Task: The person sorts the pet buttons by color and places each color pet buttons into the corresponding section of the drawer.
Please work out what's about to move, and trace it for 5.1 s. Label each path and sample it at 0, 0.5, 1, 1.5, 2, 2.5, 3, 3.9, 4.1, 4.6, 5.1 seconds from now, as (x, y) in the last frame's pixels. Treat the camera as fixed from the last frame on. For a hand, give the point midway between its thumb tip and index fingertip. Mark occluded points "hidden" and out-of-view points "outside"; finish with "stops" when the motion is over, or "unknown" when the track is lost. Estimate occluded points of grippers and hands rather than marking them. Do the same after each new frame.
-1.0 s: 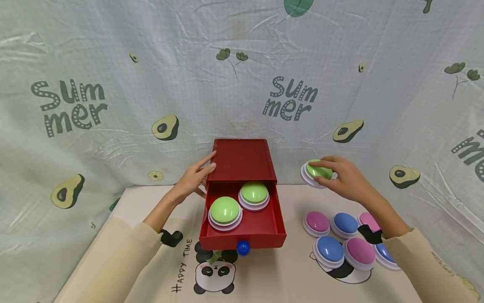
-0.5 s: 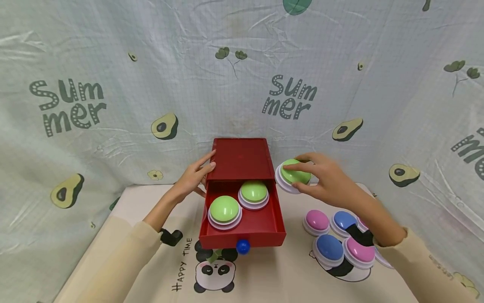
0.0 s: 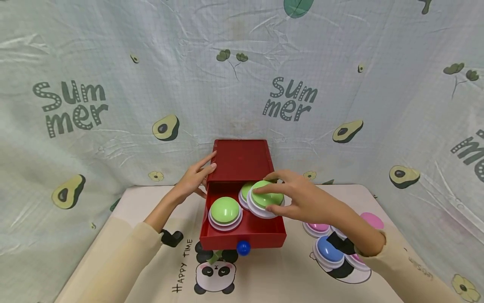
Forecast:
green pet button: (265, 199) (261, 214) (260, 216) stops
right hand: (257, 201) (251, 212) (251, 217) (254, 218) (254, 221) (255, 221) (253, 220) (244, 244) (244, 255) (238, 258) (235, 255)

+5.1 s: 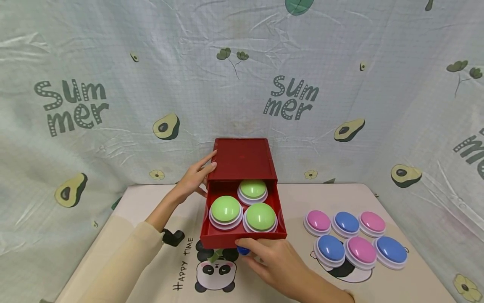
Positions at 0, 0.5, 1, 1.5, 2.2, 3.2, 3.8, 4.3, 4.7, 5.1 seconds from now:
green pet button: (260, 218) (260, 215) (260, 208) (258, 201) (258, 196) (257, 185) hidden hidden hidden hidden
red drawer with blue knob: (244, 226) (243, 224) (243, 218) (243, 210) (242, 207) (242, 195) (242, 188) stops
right hand: (234, 255) (235, 251) (237, 241) (235, 229) (236, 223) (235, 205) (235, 197) (235, 194) (235, 194) (240, 203)

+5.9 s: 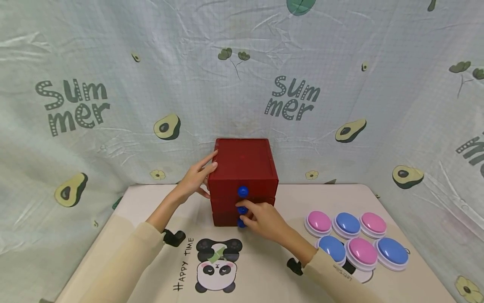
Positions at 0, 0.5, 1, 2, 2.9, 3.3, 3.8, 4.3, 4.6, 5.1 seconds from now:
red drawer with blue knob: (242, 205) (242, 206) (241, 210) (242, 221) (241, 234) stops
right hand: (235, 214) (235, 213) (234, 217) (235, 239) (235, 272) (233, 278) (232, 280) (250, 252) (276, 220) (305, 214)

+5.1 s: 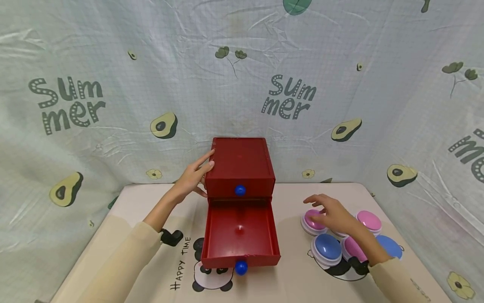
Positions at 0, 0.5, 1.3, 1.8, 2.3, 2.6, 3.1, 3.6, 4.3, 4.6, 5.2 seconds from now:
pink pet button: (315, 221) (315, 222) (313, 221) (311, 214) (303, 211) (295, 212) (264, 220) (237, 224) (224, 230) stops
right hand: (302, 210) (306, 223) (305, 219) (302, 212) (295, 210) (286, 214) (256, 224) (230, 228) (217, 233) stops

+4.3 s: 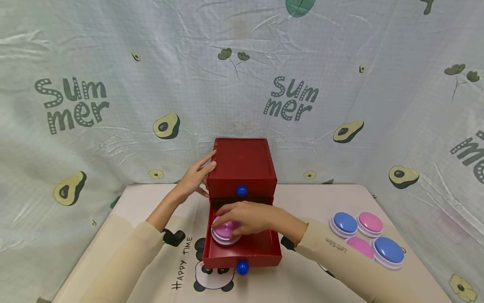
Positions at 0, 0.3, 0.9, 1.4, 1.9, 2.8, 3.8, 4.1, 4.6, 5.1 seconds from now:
pink pet button: (370, 224) (370, 224) (370, 224) (370, 224) (370, 224) hidden (370, 224) (369, 224) (369, 223) (363, 209)
right hand: (219, 233) (217, 237) (219, 236) (222, 235) (247, 223) (318, 204) (361, 223) (360, 223) (361, 221) (354, 209)

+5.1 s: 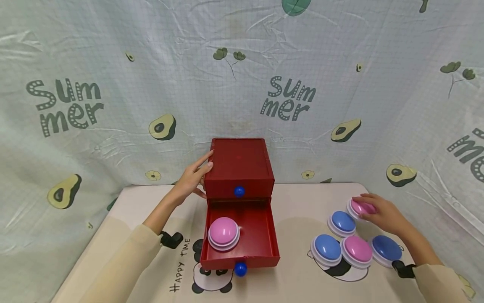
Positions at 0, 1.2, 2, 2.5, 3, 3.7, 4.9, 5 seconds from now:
pink pet button: (361, 208) (306, 192) (276, 203) (261, 214) (253, 217) stops
right hand: (353, 208) (297, 195) (269, 208) (253, 218) (245, 222) stops

